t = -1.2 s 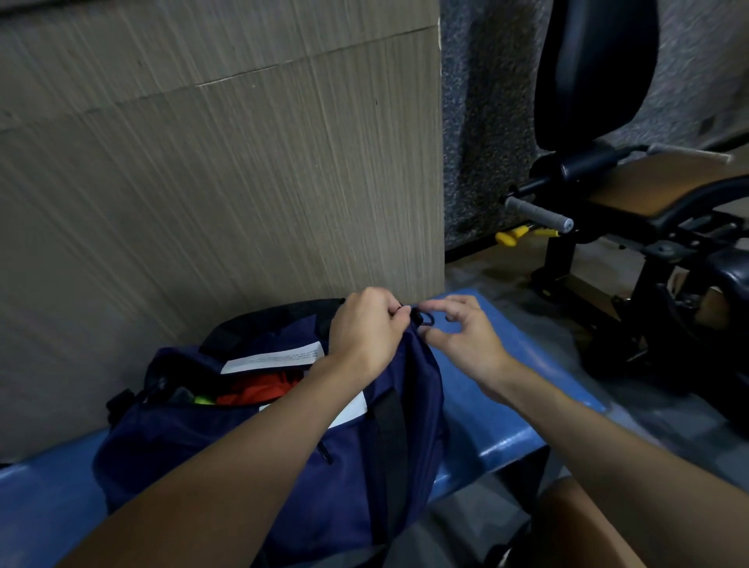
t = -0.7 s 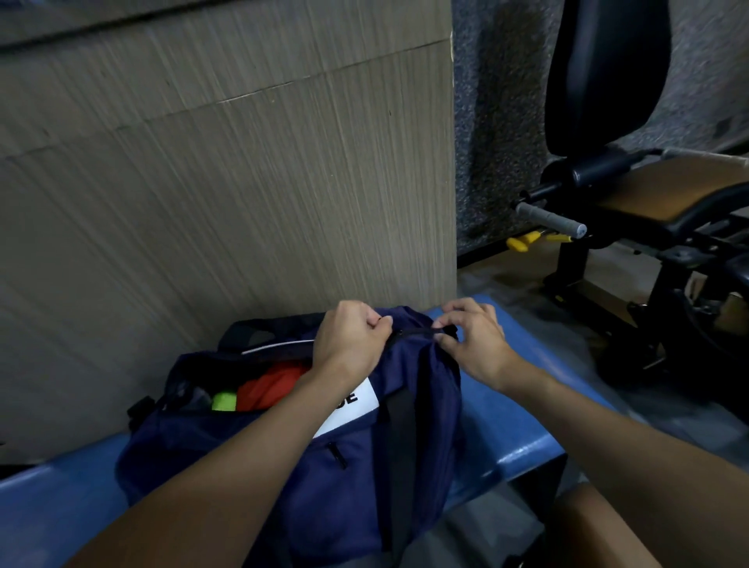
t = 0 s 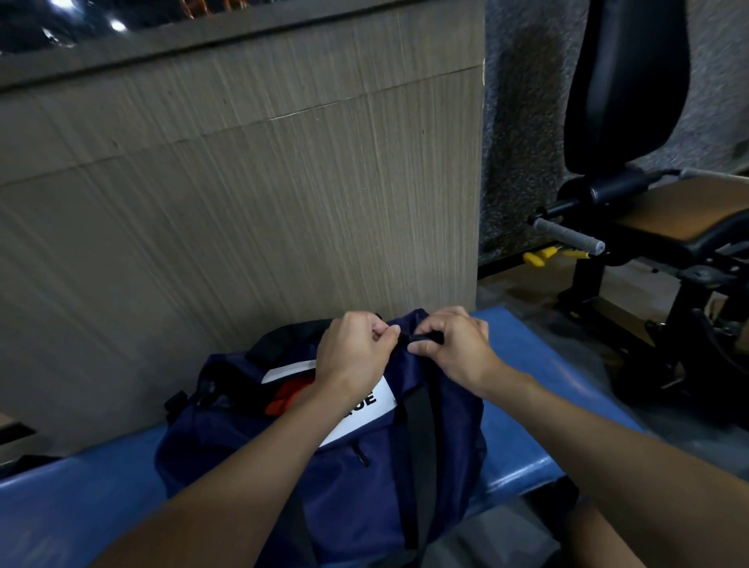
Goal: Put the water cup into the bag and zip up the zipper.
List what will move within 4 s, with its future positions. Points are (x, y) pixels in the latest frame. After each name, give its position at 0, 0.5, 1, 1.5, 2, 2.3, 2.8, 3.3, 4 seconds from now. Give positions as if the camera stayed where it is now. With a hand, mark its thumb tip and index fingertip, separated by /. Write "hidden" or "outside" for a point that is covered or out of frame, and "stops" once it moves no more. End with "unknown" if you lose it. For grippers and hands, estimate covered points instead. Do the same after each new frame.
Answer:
navy blue duffel bag: (337, 445) (333, 452) (332, 447) (332, 449) (334, 450) (340, 450) (340, 444) (295, 404) (279, 444)
left hand: (397, 323)/(391, 340) (350, 336)/(343, 358) (291, 350)/(285, 373) (198, 374)/(188, 395) (175, 387)/(166, 383) (250, 386)/(249, 374) (237, 387)/(234, 394) (161, 326)/(165, 340) (181, 426)/(175, 379)
right hand: (406, 344)/(414, 341) (378, 351)/(379, 337) (336, 358)/(339, 349) (344, 353)/(345, 355) (342, 357)/(342, 357) (379, 350)/(372, 342) (414, 343)/(413, 342) (362, 274)/(363, 273) (331, 371)/(334, 330)

